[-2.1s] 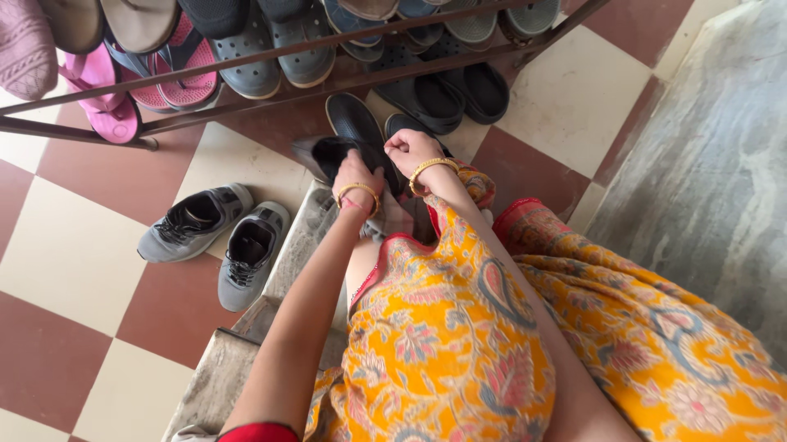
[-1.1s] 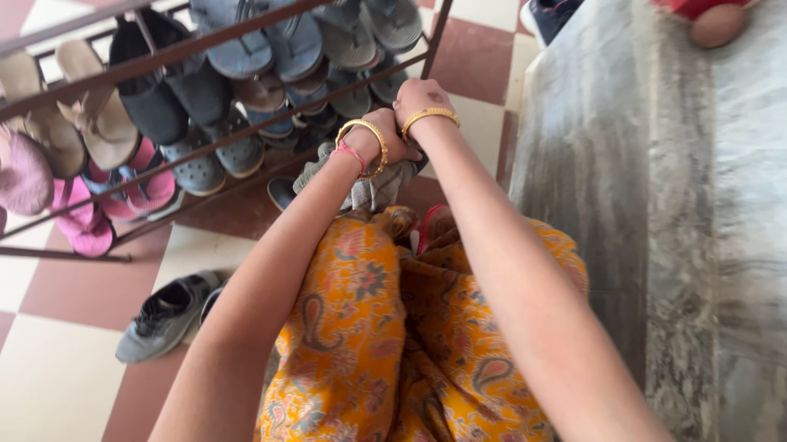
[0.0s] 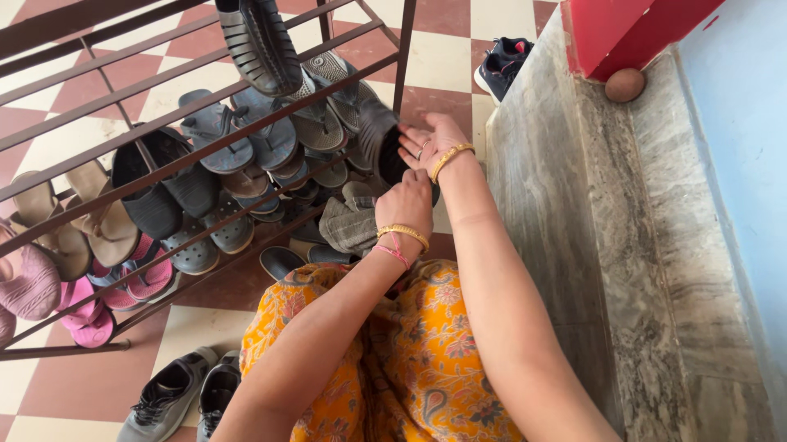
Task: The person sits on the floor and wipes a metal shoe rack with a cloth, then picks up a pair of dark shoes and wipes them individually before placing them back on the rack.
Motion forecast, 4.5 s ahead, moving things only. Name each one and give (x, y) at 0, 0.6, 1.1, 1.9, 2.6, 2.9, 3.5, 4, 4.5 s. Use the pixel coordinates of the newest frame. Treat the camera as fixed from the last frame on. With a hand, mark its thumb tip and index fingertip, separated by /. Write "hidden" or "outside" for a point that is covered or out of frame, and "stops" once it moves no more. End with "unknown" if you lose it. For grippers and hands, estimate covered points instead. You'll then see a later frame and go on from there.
dark ribbed slip-on shoe: (389, 145) (406, 96) (395, 142) (397, 137) (402, 153) (408, 145) (388, 125) (409, 113) (431, 92)
grey cloth: (352, 221) (367, 222) (365, 162) (359, 106) (376, 118) (378, 109) (351, 115) (389, 111) (412, 136)
left hand: (419, 200)/(418, 186) (440, 205)/(434, 212) (321, 109)/(315, 127) (372, 107)/(352, 76) (384, 138)/(378, 109) (385, 140)/(382, 106) (350, 114)/(346, 78) (390, 137)/(378, 98) (411, 160)/(394, 123)
right hand: (425, 112)/(410, 122) (438, 100)/(419, 96) (413, 129)/(393, 120) (404, 131)/(383, 125) (409, 132)/(381, 126) (422, 129)/(393, 120) (412, 120)/(387, 113) (431, 107)/(414, 98) (462, 102)/(449, 93)

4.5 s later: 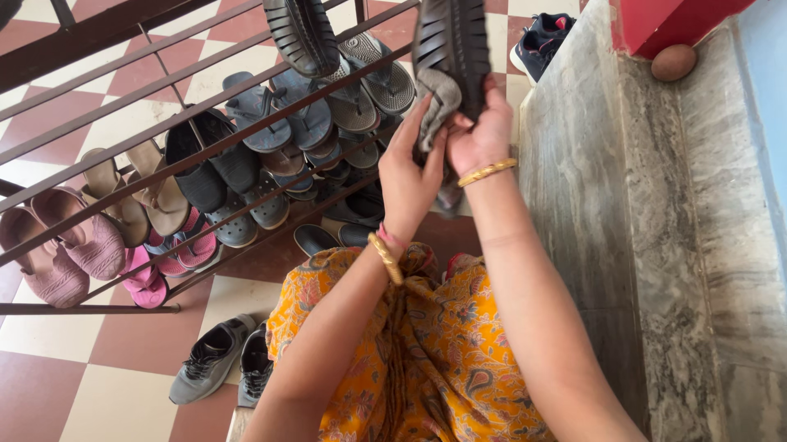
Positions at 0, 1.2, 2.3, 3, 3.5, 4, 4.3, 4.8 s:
dark ribbed slip-on shoe: (455, 68) (458, 121) (489, 74) (471, 74) (425, 139) (440, 132) (470, 92) (435, 163)
grey cloth: (437, 108) (377, 146) (431, 158) (437, 174) (385, 168) (413, 103) (452, 100) (425, 86)
left hand: (435, 132)/(419, 95) (356, 80)/(334, 59) (434, 124)/(428, 95) (440, 130)/(432, 105) (385, 79)/(360, 62) (425, 123)/(398, 83) (459, 141)/(451, 91) (430, 102)/(418, 81)
right hand: (486, 77)/(473, 68) (427, 74)/(432, 127) (445, 80)/(448, 91) (455, 69)/(469, 110) (391, 139)/(422, 154) (439, 68)/(436, 101) (499, 62)/(458, 63) (449, 77)/(425, 88)

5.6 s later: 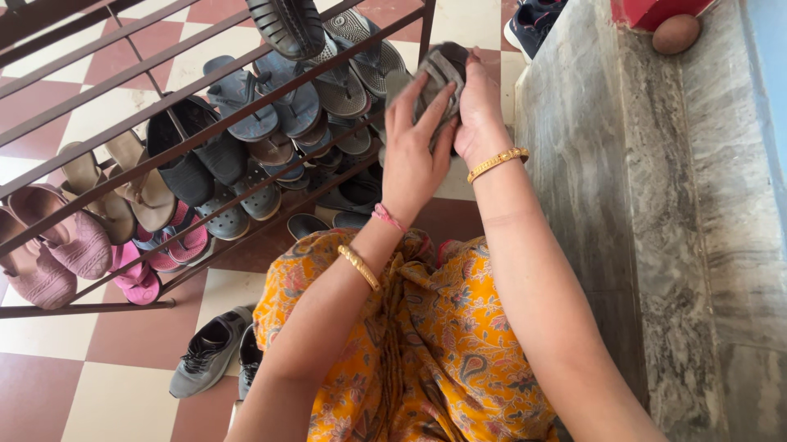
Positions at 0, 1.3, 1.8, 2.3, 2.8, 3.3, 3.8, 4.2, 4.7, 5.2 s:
dark ribbed slip-on shoe: (453, 80) (435, 121) (428, 115) (412, 96) (448, 67) (434, 78) (425, 84) (454, 55) (396, 87) (447, 56)
grey cloth: (435, 92) (408, 125) (420, 182) (386, 136) (443, 121) (391, 61) (380, 49) (445, 93) (347, 56) (437, 71)
left hand: (444, 121)/(445, 84) (418, 100)/(418, 79) (392, 80)/(392, 71) (394, 93)/(365, 69) (453, 120)/(428, 77) (411, 68)/(376, 51) (396, 58)/(364, 25) (448, 116)/(437, 80) (358, 61)/(329, 19) (435, 104)/(435, 61)
right hand: (469, 53)/(440, 57) (441, 53)/(442, 98) (450, 64)/(437, 83) (421, 68)/(421, 104) (466, 60)/(452, 55) (452, 62)/(431, 57) (452, 65)/(433, 52) (496, 42)/(450, 43) (433, 65)/(407, 53) (487, 45)/(454, 35)

